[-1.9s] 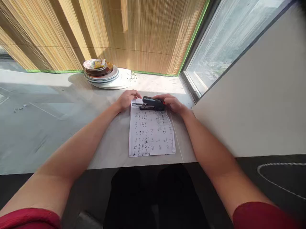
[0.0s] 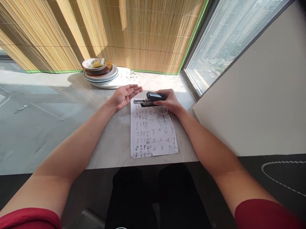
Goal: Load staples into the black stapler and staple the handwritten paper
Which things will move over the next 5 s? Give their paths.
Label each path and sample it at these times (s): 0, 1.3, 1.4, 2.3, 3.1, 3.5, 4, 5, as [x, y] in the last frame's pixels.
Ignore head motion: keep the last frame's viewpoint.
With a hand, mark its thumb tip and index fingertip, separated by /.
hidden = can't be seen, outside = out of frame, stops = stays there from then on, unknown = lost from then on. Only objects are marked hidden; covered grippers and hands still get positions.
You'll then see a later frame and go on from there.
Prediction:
black stapler: [154, 99] [151, 106] [151, 106] [150, 104] [154, 97] stops
left hand: [135, 90]/[138, 87] [127, 82]/[130, 85] [126, 85]/[129, 87] [131, 87]/[129, 90] [143, 97]/[144, 93] [144, 98]/[144, 97] [144, 99]/[144, 98] [145, 100]/[145, 98]
right hand: [154, 103]/[152, 96] [160, 89]/[155, 87] [166, 88]/[163, 89] [148, 106]/[148, 100] [151, 101]/[153, 96] stops

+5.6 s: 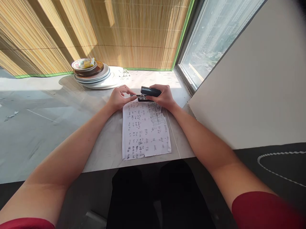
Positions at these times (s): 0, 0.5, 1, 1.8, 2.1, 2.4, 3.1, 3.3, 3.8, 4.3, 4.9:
black stapler: [150, 94] [150, 94] [148, 96] [153, 93] [150, 97] [144, 101] [163, 82] [166, 84] [181, 123] stops
left hand: [137, 98]/[136, 95] [137, 97]/[135, 94] [138, 100]/[136, 96] [136, 98]/[135, 94] [138, 102]/[137, 98] [139, 106]/[136, 99] [153, 122]/[163, 117] [152, 122]/[162, 117] [151, 126]/[161, 122] [151, 130]/[163, 130] [153, 133]/[165, 133]
right hand: [145, 97]/[148, 92] [146, 98]/[147, 92] [145, 99]/[146, 92] [149, 97]/[151, 90] [146, 100]/[147, 93] [141, 105]/[142, 100] [161, 83]/[164, 80] [165, 84]/[167, 78] [179, 124]/[177, 117] [177, 124]/[174, 117] [177, 125]/[172, 117]

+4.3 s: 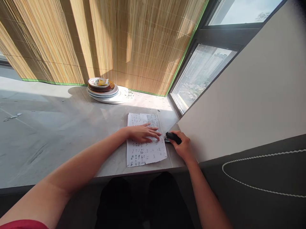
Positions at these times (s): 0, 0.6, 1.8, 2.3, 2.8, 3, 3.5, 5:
black stapler: [173, 138] [173, 138] [162, 139] [161, 137] [165, 137] [173, 136] [150, 131] [145, 133]
left hand: [152, 142]/[161, 142] [153, 145]/[163, 145] [153, 146]/[164, 135] [153, 146]/[163, 136] [152, 145]/[160, 131] [152, 145]/[160, 130] [129, 103]/[121, 111] [119, 100]/[111, 108]
right hand: [171, 139]/[169, 133] [171, 139]/[168, 132] [161, 139]/[155, 131] [161, 139]/[155, 132] [167, 140]/[159, 131] [178, 137]/[175, 128] [151, 135]/[150, 128] [141, 116]/[143, 109]

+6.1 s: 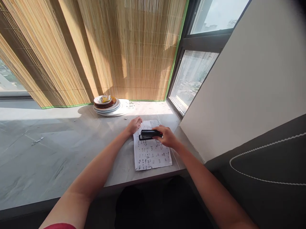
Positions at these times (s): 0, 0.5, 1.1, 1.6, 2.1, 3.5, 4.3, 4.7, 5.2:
black stapler: [150, 134] [149, 128] [149, 128] [150, 125] [149, 122] [150, 121] [156, 123] [150, 134] [150, 134]
left hand: [142, 119]/[142, 123] [142, 119]/[141, 124] [138, 115]/[138, 120] [138, 115]/[138, 120] [143, 118]/[141, 122] [142, 116]/[142, 121] [140, 116]/[140, 118] [144, 121]/[142, 125] [145, 122]/[146, 125]
right hand: [154, 137]/[151, 131] [159, 120]/[156, 124] [159, 123]/[165, 127] [150, 127]/[150, 122] [153, 125]/[146, 124] [152, 125]/[146, 124] [155, 125]/[155, 120] [152, 128]/[146, 126] [151, 127]/[145, 124]

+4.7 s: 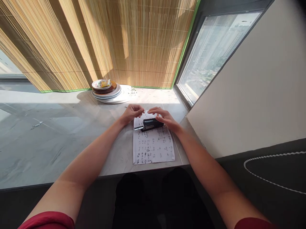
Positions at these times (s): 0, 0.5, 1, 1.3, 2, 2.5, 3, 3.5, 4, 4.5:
black stapler: [152, 125] [152, 125] [152, 124] [151, 125] [152, 124] [152, 124] [152, 124] [151, 124] [158, 113] [157, 115]
small strip of staples: hidden hidden hidden hidden [146, 106] [153, 105] [160, 104] [167, 103] stops
left hand: [145, 109]/[144, 114] [147, 110]/[147, 114] [130, 104]/[133, 104] [128, 110]/[131, 107] [147, 108]/[145, 104] [147, 109]/[148, 105] [147, 108]/[147, 109] [145, 106]/[142, 109] [145, 107]/[144, 106] [150, 117]/[148, 115]
right hand: [154, 118]/[148, 116] [153, 117]/[147, 113] [158, 109]/[149, 121] [155, 113]/[147, 121] [159, 107]/[149, 109] [163, 106]/[161, 107] [168, 107]/[164, 107] [153, 123]/[149, 116] [156, 115]/[156, 110] [154, 117]/[154, 114]

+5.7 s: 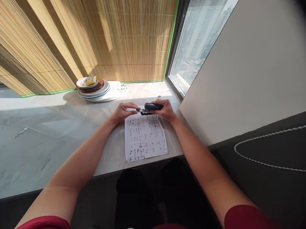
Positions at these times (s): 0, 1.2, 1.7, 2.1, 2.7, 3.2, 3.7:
black stapler: [153, 108] [141, 117] [142, 116] [162, 111] [176, 129] [167, 127] [166, 127]
left hand: [140, 113]/[141, 109] [134, 102]/[134, 106] [136, 108]/[139, 110] [139, 112]/[143, 114] [155, 139]/[165, 127] [154, 141]/[165, 127] [155, 141]/[164, 129]
right hand: [149, 112]/[149, 106] [139, 120]/[139, 113] [140, 120]/[138, 113] [159, 115]/[161, 108] [172, 130]/[171, 122] [167, 130]/[160, 122] [166, 130]/[159, 123]

